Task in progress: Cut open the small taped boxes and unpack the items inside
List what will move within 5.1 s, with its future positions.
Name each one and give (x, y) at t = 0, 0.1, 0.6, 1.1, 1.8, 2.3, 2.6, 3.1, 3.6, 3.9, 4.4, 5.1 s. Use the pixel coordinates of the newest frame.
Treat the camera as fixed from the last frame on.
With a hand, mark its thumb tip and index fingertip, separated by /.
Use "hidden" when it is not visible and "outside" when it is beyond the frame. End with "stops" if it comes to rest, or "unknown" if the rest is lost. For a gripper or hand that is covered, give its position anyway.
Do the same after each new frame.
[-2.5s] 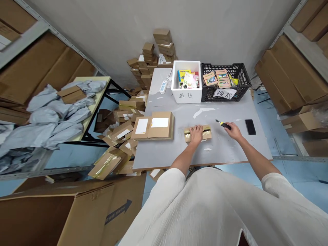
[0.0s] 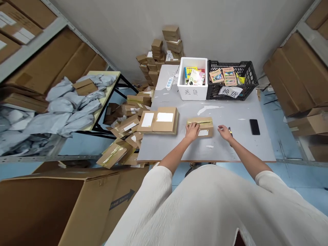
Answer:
left hand: (198, 129)/(200, 126) (197, 131)/(200, 128) (195, 133)/(190, 123) (195, 134)/(190, 123) (194, 133)/(194, 131) (194, 141)/(197, 134) (192, 139)/(194, 132) (194, 138)/(191, 121) stops
right hand: (218, 128)/(218, 127) (214, 129)/(214, 127) (212, 131)/(212, 126) (211, 124)/(209, 118) (211, 121)/(210, 120) (209, 127)/(209, 120) (207, 127)/(209, 121) (205, 128)/(209, 120) (206, 128)/(210, 120) (205, 129)/(210, 120) (217, 126)/(217, 121) (198, 132)/(196, 131)

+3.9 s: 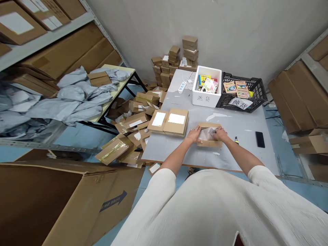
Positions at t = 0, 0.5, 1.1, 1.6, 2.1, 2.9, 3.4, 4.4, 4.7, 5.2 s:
small taped cardboard box: (209, 135) (210, 135) (210, 134) (210, 135) (210, 136) (210, 134) (209, 129) (214, 115) stops
white wrapping sheet: (208, 134) (208, 134) (204, 136) (202, 138) (205, 137) (211, 136) (224, 130) (215, 140) stops
orange illustrated card pack: hidden hidden hidden hidden hidden hidden (216, 133) (213, 143) stops
left hand: (202, 144)/(202, 127) (202, 143)/(202, 127) (202, 144)/(202, 127) (201, 145)/(202, 128) (201, 145)/(202, 128) (203, 143)/(202, 128) (204, 138)/(203, 126) (208, 123)/(206, 113) (207, 123)/(206, 115) (212, 141)/(214, 136)
right hand: (215, 135)/(219, 127) (226, 134)/(226, 129) (208, 137)/(205, 136) (207, 141)/(204, 140) unknown

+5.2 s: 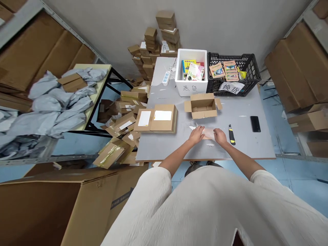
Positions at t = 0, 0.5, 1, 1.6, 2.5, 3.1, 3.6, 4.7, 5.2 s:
white wrapping sheet: (207, 133) (207, 131) (208, 120) (204, 105) (201, 104) (197, 107) stops
left hand: (203, 134)/(206, 128) (206, 130)/(207, 129) (208, 118)/(207, 119) (204, 106)/(203, 107) (198, 113)/(203, 111) (201, 132)/(205, 132) (201, 141)/(202, 136) (199, 140)/(197, 137) (201, 139)/(198, 135)
right hand: (216, 133)/(213, 130) (211, 129)/(208, 127) (210, 119)/(208, 117) (208, 107)/(205, 106) (211, 112)/(207, 110) (216, 129)/(212, 128) (212, 136)/(210, 131) (207, 140)/(206, 138) (208, 139)/(208, 137)

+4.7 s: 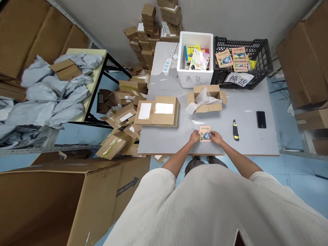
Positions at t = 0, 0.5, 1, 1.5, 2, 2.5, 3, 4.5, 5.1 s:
orange illustrated card pack: (205, 133) (206, 133) (213, 121) (208, 113) (213, 111) (207, 111) (217, 108) (240, 65) (240, 65)
left hand: (201, 135)/(199, 132) (204, 133)/(200, 130) (209, 121)/(205, 117) (208, 110)/(208, 113) (209, 112)/(207, 111) (204, 109)/(204, 111) (212, 116)/(212, 117) (243, 79)/(243, 77) (231, 88)/(232, 87)
right hand: (210, 135)/(208, 133) (210, 134)/(211, 131) (217, 121)/(219, 122) (211, 120)/(210, 116) (215, 115)/(216, 113) (212, 118)/(213, 113) (221, 116)/(223, 116) (254, 76)/(254, 75) (239, 87)/(238, 87)

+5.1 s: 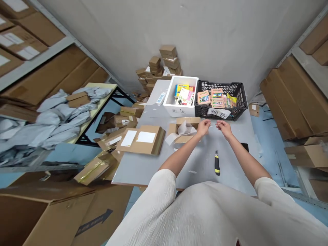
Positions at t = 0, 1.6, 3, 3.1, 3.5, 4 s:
small taped cardboard box: (187, 131) (190, 131) (161, 120) (151, 120) (115, 121) (117, 130)
left hand: (211, 123)/(211, 122) (175, 131)/(171, 127) (137, 133)/(138, 125) (123, 134)/(124, 126) (86, 140)/(83, 132) (101, 145)/(103, 138)
right hand: (216, 123)/(217, 123) (201, 130)/(205, 126) (162, 129)/(166, 124) (150, 129)/(153, 125) (111, 131)/(113, 124) (132, 135)/(134, 132)

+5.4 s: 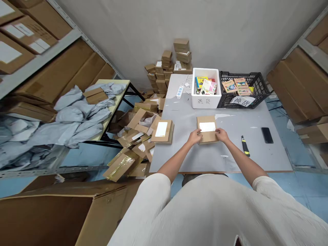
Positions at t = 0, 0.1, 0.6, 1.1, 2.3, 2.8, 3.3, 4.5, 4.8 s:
taped cardboard box with white label: (207, 129) (211, 129) (216, 130) (214, 130) (216, 127) (215, 129) (216, 132) stops
left hand: (201, 136)/(202, 130) (205, 136)/(206, 130) (214, 140)/(216, 139) (208, 138)/(209, 138) (204, 125)/(201, 121) (204, 131)/(201, 123) (204, 136)/(204, 125) (204, 142)/(203, 125) (206, 133)/(203, 125)
right hand: (217, 134)/(214, 131) (221, 134)/(219, 132) (223, 127)/(221, 123) (225, 125)/(225, 122) (229, 125)/(231, 122) (227, 131)/(230, 125) (228, 137)/(228, 125) (222, 137)/(226, 123) (223, 132)/(226, 124)

